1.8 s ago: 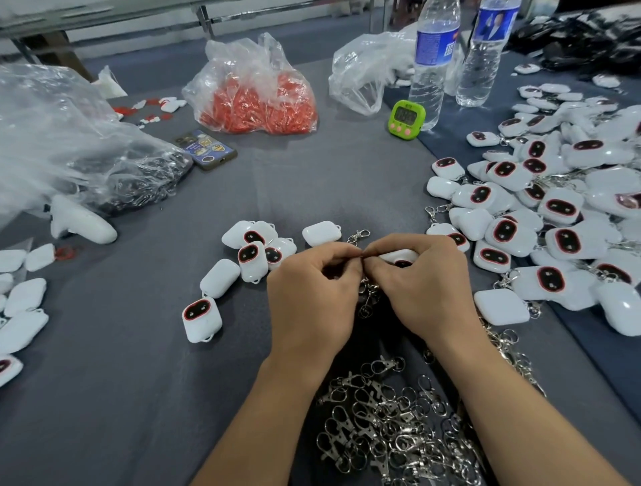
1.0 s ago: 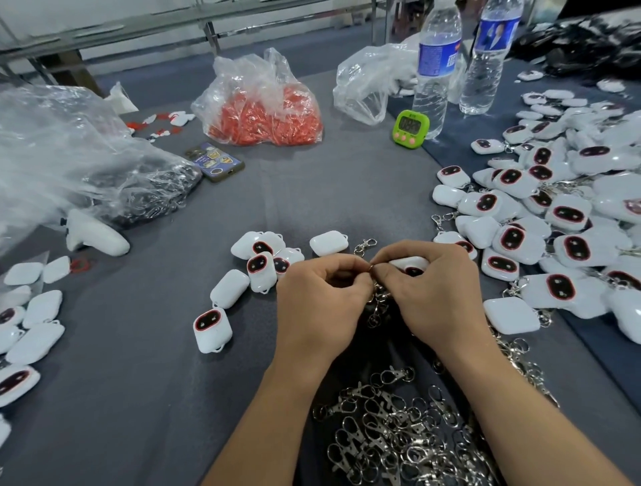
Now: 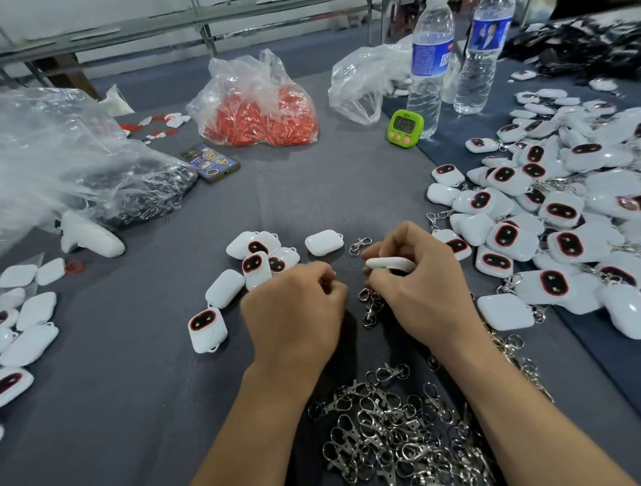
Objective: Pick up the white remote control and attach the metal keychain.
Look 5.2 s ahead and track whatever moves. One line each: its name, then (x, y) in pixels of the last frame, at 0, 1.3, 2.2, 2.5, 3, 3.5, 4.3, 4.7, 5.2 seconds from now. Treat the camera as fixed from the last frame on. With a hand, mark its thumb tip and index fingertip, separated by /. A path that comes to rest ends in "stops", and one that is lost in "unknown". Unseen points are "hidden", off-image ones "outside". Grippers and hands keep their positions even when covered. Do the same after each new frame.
white remote control: (391, 265) (373, 280) (380, 266) (374, 274) (382, 284) (378, 293) (375, 266) (373, 278) (372, 279)
metal keychain clasp: hidden hidden hidden hidden (357, 284) (356, 279) (341, 293) stops
left hand: (334, 280)/(329, 285) (366, 287)/(363, 282) (357, 294)/(358, 295) (357, 304)/(365, 296) (346, 287)/(357, 288) (353, 282)/(359, 273) (355, 295)/(351, 295) (358, 300)/(360, 294) (358, 298)/(360, 294)
right hand: (374, 273)/(379, 262) (359, 286)/(357, 281) (366, 265)/(366, 268) (360, 272)/(362, 275) (368, 285)/(348, 276) (355, 269)/(348, 267) (362, 267)/(373, 256) (370, 269)/(363, 268) (368, 271)/(360, 269)

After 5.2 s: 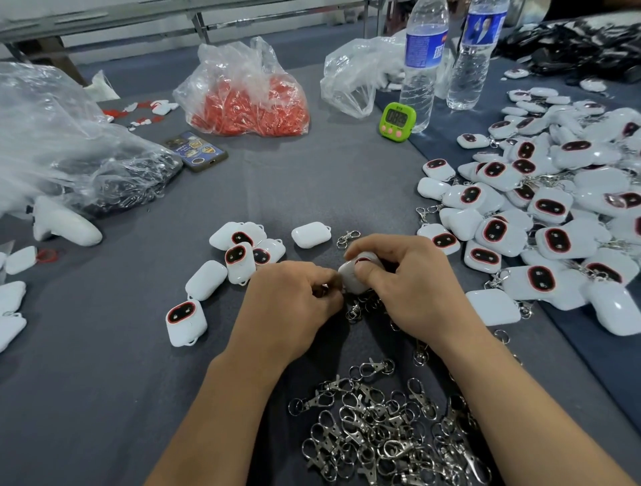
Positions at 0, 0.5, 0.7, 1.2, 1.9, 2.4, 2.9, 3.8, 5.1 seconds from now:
white remote control: (359, 273) (363, 268) (373, 259) (367, 261) (362, 258) (368, 250) (372, 247) (383, 250) (360, 268)
metal keychain clasp: (327, 289) (330, 278) (347, 262) (340, 267) (335, 265) (346, 255) (350, 254) (358, 258) hidden
left hand: (344, 292)/(346, 287) (340, 280)/(342, 277) (345, 262)/(352, 250) (343, 268)/(343, 273) (340, 267)/(335, 285) (343, 257)/(351, 277) (346, 250)/(359, 263) (360, 258)/(371, 261) (346, 286)/(330, 313)
right hand: (355, 264)/(347, 262) (366, 259)/(355, 258) (375, 250)/(363, 249) (368, 249)/(359, 247) (362, 246)/(352, 244) (370, 240)/(359, 233) (374, 237)/(361, 229) (383, 243)/(370, 235) (359, 252)/(350, 246)

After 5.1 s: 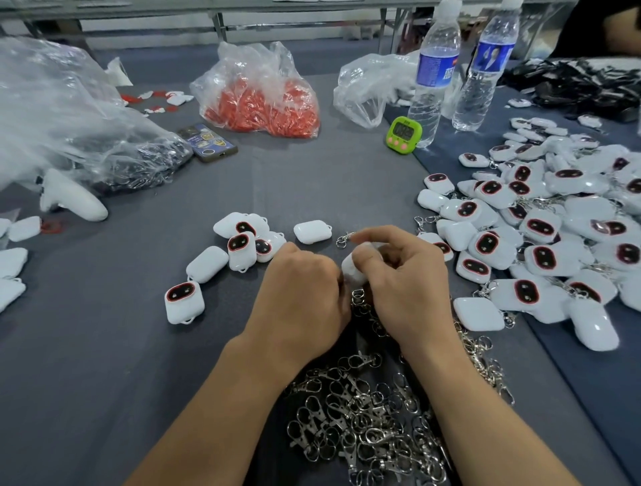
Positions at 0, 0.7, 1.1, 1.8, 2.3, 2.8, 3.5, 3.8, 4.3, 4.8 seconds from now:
white remote control: (358, 266) (367, 259) (373, 254) (379, 245) (373, 241) (381, 229) (574, 266) stops
metal keychain clasp: hidden (346, 271) (347, 263) (357, 259) (341, 243) (347, 240) hidden hidden hidden hidden
white remote control: (312, 233) (312, 233) (312, 233) (312, 233) (312, 233) (312, 233) (312, 233) (312, 233) (309, 231) (361, 246)
left hand: (342, 281)/(325, 305) (356, 272)/(338, 302) (352, 266)/(352, 276) (358, 267)/(365, 260) (338, 253)/(347, 243) (335, 242)/(345, 239) (350, 280)/(363, 273) (350, 275)/(359, 243) (356, 288)/(357, 271) (348, 283)/(351, 279)
right hand: (358, 250)/(350, 243) (372, 244)/(362, 238) (380, 239)/(368, 231) (383, 234)/(375, 222) (371, 261)/(366, 224) (371, 253)/(378, 210) (363, 283)/(336, 261) (370, 280)/(358, 257) (316, 232)/(300, 214) (363, 235)/(345, 245)

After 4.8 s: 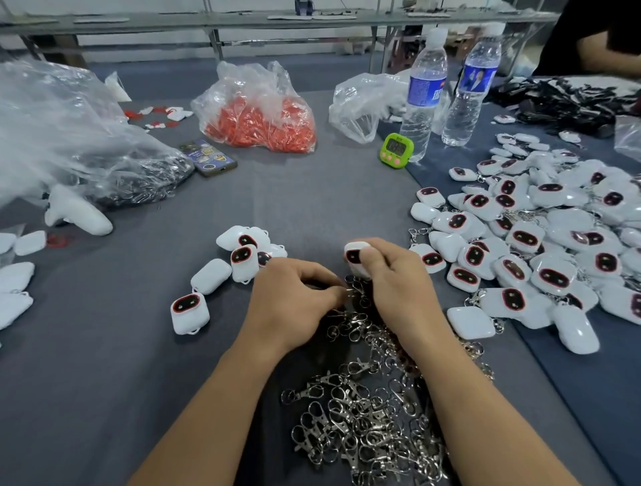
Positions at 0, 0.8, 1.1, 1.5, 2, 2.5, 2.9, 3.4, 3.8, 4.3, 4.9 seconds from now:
white remote control: (359, 258) (373, 277) (374, 281) (384, 276) (385, 279) (378, 302) (377, 304) (374, 307) (374, 311) (375, 310) (383, 311)
metal keychain clasp: (350, 294) (343, 280) (340, 270) (351, 276) (347, 269) (343, 271) (346, 274) (343, 278) (342, 283) (342, 281) (345, 288)
left hand: (347, 293)/(349, 289) (341, 265)/(343, 253) (336, 263)/(342, 245) (349, 274)/(352, 256) (334, 259)/(338, 248) (334, 258)/(346, 258) (341, 273)/(351, 256) (335, 272)/(346, 269) (338, 274)/(351, 264) (336, 281)/(344, 272) (337, 297)/(346, 289)
right hand: (359, 247)/(343, 256) (344, 279)/(344, 265) (342, 273)/(341, 269) (349, 264)/(353, 256) (349, 268)/(351, 261) (342, 268)/(341, 267) (346, 276)/(349, 277) (347, 271)/(342, 273) (346, 275)/(342, 280) (349, 270)/(344, 274) (345, 283)/(339, 285)

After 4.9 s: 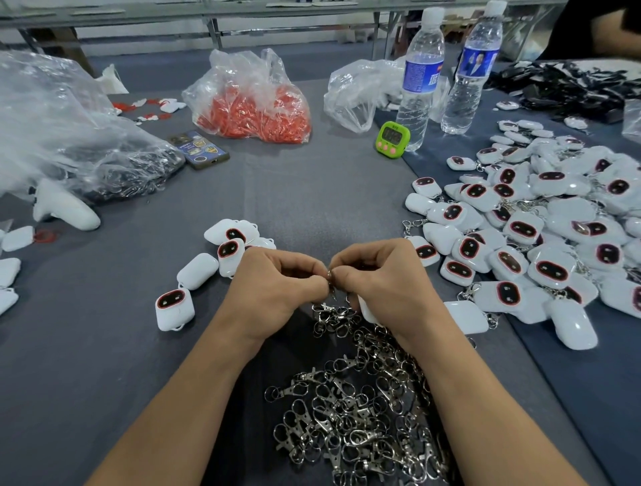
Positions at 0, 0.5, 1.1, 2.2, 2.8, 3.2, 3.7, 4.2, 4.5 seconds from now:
white remote control: (368, 307) (371, 304) (382, 275) (341, 270) (341, 274) (342, 274) (351, 261) (349, 265) (353, 252)
metal keychain clasp: (332, 283) (335, 279) hidden hidden hidden hidden (328, 260) (330, 278) (337, 262)
left hand: (324, 292)/(333, 284) (329, 285)/(337, 279) (296, 261)/(296, 269) (326, 284)/(324, 287) (325, 289)/(316, 295) (327, 283)/(318, 293) (336, 267)/(336, 259) (337, 280)/(339, 276) (335, 260)/(346, 264)
right hand: (333, 277)/(326, 280) (337, 275)/(331, 279) (372, 244)/(361, 235) (329, 273)/(329, 260) (328, 277)/(327, 268) (332, 279)/(329, 264) (349, 265)/(339, 253) (344, 269)/(338, 252) (348, 255)/(341, 237)

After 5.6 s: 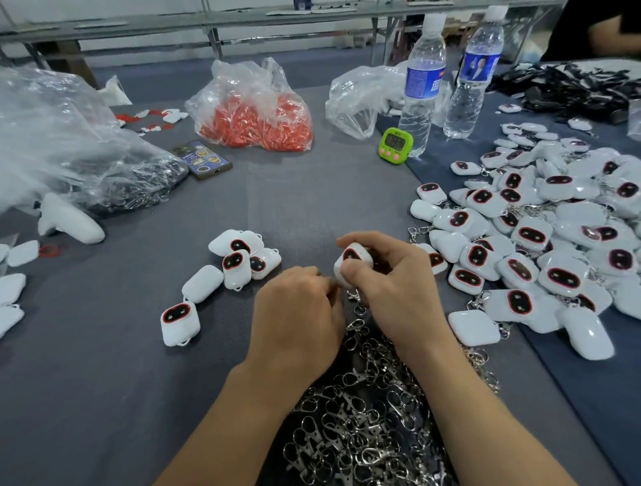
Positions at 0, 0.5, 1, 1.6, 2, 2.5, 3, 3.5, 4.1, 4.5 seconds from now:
white remote control: (353, 264) (360, 255) (357, 258) (360, 255) (357, 254) (359, 255) (357, 253) (352, 262) (405, 219) (597, 251)
metal keychain clasp: hidden (351, 274) (342, 277) (342, 265) (335, 265) (345, 271) (346, 269) (331, 279) hidden hidden
left hand: (337, 286)/(330, 307) (348, 263)/(362, 272) (335, 273)/(342, 284) (335, 262)/(349, 285) (327, 262)/(346, 270) (344, 263)/(353, 259) (346, 258)/(353, 253) (332, 279)/(334, 285) (308, 260)/(304, 240) (272, 281)/(273, 251)
right hand: (346, 266)/(338, 247) (363, 250)/(354, 237) (359, 253)/(351, 241) (364, 248)/(353, 234) (359, 248)/(345, 232) (361, 249)/(350, 234) (363, 246)/(354, 234) (350, 256)/(344, 243) (390, 241)/(395, 216) (360, 281)/(346, 263)

